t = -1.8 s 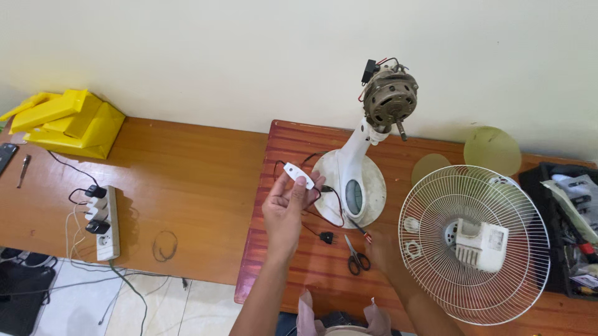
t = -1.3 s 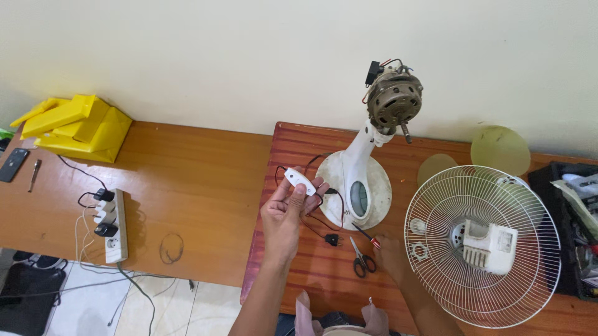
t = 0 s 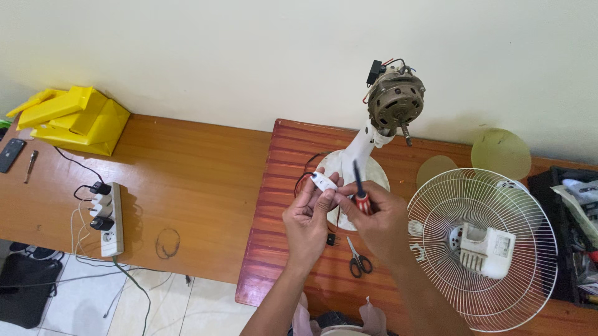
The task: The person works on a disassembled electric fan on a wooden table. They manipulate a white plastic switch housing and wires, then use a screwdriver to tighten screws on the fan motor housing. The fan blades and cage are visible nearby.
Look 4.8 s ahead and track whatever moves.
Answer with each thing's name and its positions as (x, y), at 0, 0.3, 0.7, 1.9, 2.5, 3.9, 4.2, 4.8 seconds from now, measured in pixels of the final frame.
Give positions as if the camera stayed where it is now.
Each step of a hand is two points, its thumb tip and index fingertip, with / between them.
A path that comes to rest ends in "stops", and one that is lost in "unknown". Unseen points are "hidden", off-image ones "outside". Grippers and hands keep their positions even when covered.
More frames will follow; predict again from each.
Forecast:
white inline cord switch: (324, 183) (327, 182) (326, 179) (327, 182) (326, 186) (306, 174) stops
red-handled screwdriver: (362, 194) (368, 187) (368, 193) (365, 188) (369, 187) (363, 210) (358, 204) (358, 201)
left hand: (329, 192)/(321, 167) (332, 191)/(325, 166) (330, 187)/(326, 166) (330, 191)/(326, 168) (335, 202)/(323, 168) (316, 188)/(295, 156) (310, 185)/(291, 160) (313, 183)/(298, 161)
right hand: (337, 199)/(342, 190) (342, 197)/(342, 191) (342, 197)/(342, 189) (343, 199)/(344, 191) (347, 202)/(342, 184) (363, 222)/(363, 198) (354, 216)/(361, 192) (354, 207)/(361, 194)

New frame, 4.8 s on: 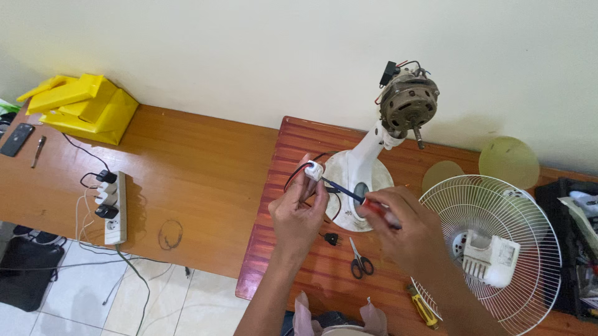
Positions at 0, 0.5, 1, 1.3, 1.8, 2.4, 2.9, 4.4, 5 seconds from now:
white inline cord switch: (314, 171) (322, 171) (327, 170) (325, 177) (327, 177) (325, 176) (327, 178) (329, 183) (313, 184)
red-handled screwdriver: (366, 203) (370, 202) (374, 209) (368, 215) (368, 216) (363, 212) (360, 213) (382, 209) (395, 208)
left hand: (321, 182)/(307, 159) (328, 182)/(316, 157) (329, 181)/(323, 162) (330, 184)/(323, 164) (330, 185)/(323, 165) (328, 187)/(322, 167) (330, 188)/(325, 173) (337, 191)/(327, 178) (313, 190)/(313, 164)
right hand: (362, 208)/(370, 196) (368, 212)/(377, 195) (366, 219)/(374, 199) (364, 213)/(361, 212) (369, 211)/(355, 209) (357, 225)/(362, 207) (350, 225)/(355, 206) (383, 220)/(380, 201) (375, 223)/(371, 199)

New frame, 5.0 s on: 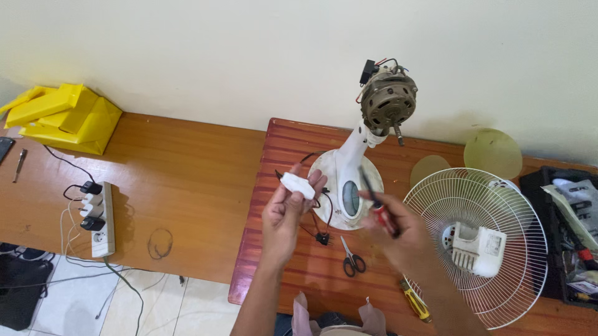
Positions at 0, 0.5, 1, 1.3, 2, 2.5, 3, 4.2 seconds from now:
white inline cord switch: (297, 186) (290, 201) (266, 242) (266, 237) (265, 227) (265, 227) (265, 227) (274, 285)
red-handled screwdriver: (378, 207) (357, 204) (358, 231) (365, 231) (379, 237) stops
black plug with red-black cord: (322, 239) (322, 239) (322, 239) (322, 239) (337, 230) (336, 225) (296, 205) (93, 227)
left hand: (299, 192)/(298, 165) (291, 203)/(292, 199) (272, 238)/(263, 241) (274, 253)/(271, 219) (313, 245)/(316, 233) (317, 235)/(316, 227) (169, 236)/(162, 235) (140, 227)/(137, 223)
right hand: (362, 222)/(358, 197) (354, 216)/(351, 203) (363, 247)/(364, 232) (369, 256)/(370, 244) (348, 233)/(342, 222) (340, 223)/(346, 213) (330, 208)/(336, 194) (267, 262)/(270, 246)

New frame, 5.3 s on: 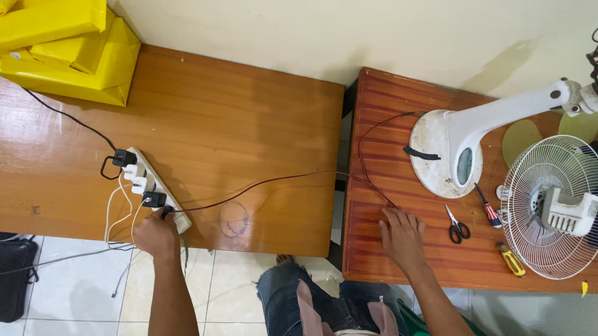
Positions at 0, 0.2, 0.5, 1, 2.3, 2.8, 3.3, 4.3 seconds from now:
black plug with red-black cord: (166, 212) (163, 212) (156, 211) (352, 189) (384, 192) stops
white fan stand with motor: (514, 110) (514, 110) (514, 110) (514, 110) (514, 110) (505, 110) (528, 117) (547, 124)
left hand: (171, 212)/(161, 208) (170, 214)/(160, 211) (162, 212)/(155, 214) (353, 195)/(342, 186) (538, 249)/(533, 234) (556, 280)/(552, 267) outside outside/(573, 79)
right hand: (382, 224)/(385, 209) (382, 223)/(385, 210) (386, 224)/(388, 211) (391, 232)/(395, 215) (493, 196)/(492, 189) (516, 103)/(523, 96) (542, 123)/(559, 97) outside/(596, 85)

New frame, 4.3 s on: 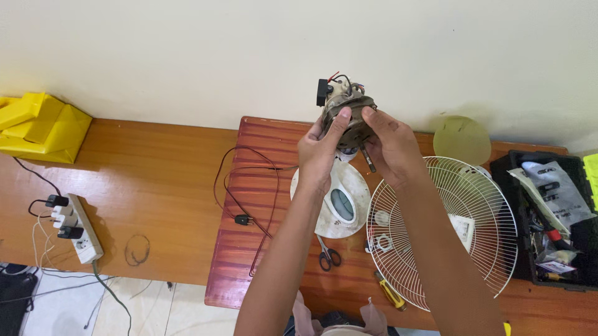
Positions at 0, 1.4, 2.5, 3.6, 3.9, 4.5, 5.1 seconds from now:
white fan stand with motor: (338, 149) (331, 164) stops
white motor cover: (462, 231) (444, 224) (337, 235) (291, 231) (290, 236) (293, 231) (285, 247)
thin metal rod: hidden hidden (409, 244) (409, 244) (417, 240) (488, 260) (498, 296)
left hand: (344, 113)/(344, 109) (421, 252)/(400, 222) (312, 241)/(309, 222) (284, 220)/(283, 219) (287, 222)/(272, 228) (305, 231)/(268, 223) (366, 242)/(351, 231)
right hand: (370, 110)/(358, 112) (436, 243)/(472, 210) (343, 268)/(375, 208) (384, 252)/(387, 252) (404, 245)/(412, 248) (467, 283)/(471, 280) (489, 306)/(497, 301)

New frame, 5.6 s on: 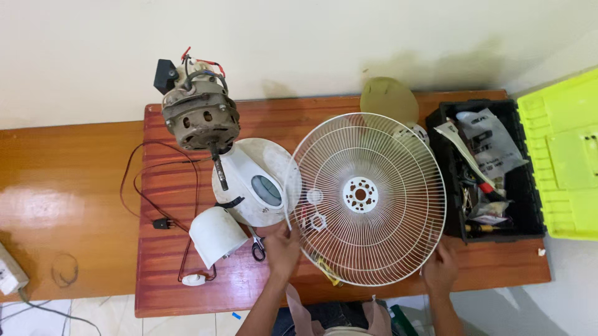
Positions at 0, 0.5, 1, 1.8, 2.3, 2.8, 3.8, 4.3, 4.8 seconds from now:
white fan stand with motor: (225, 153) (225, 153) (225, 153) (225, 153) (225, 153) (225, 153) (230, 155) (205, 142) (167, 125)
white wire fan cage: (364, 198) (331, 204) (331, 207) (358, 177) (453, 160) (466, 158) (476, 164) stops
round white motor faceplate: (410, 138) (410, 138) (410, 170) (444, 225) (550, 266) (487, 231) (371, 208) (338, 254) (359, 236)
translucent green fan blades: (378, 131) (378, 131) (378, 131) (378, 131) (378, 131) (378, 131) (378, 131) (336, 172) (357, 155)
left hand: (294, 228)/(293, 219) (258, 257)/(254, 245) (260, 259)/(256, 248) (280, 226)/(280, 216) (387, 198)/(385, 188) (421, 224)/(411, 206) (227, 157)/(225, 151) (206, 137)/(198, 139) (191, 120)/(178, 120)
right hand: (425, 245)/(432, 234) (427, 174)/(434, 164) (419, 171)/(423, 166) (454, 232)/(455, 223) (530, 278)/(541, 274) (481, 242)/(487, 230) (383, 201)/(376, 203) (352, 246)/(340, 245) (371, 229)/(361, 229)

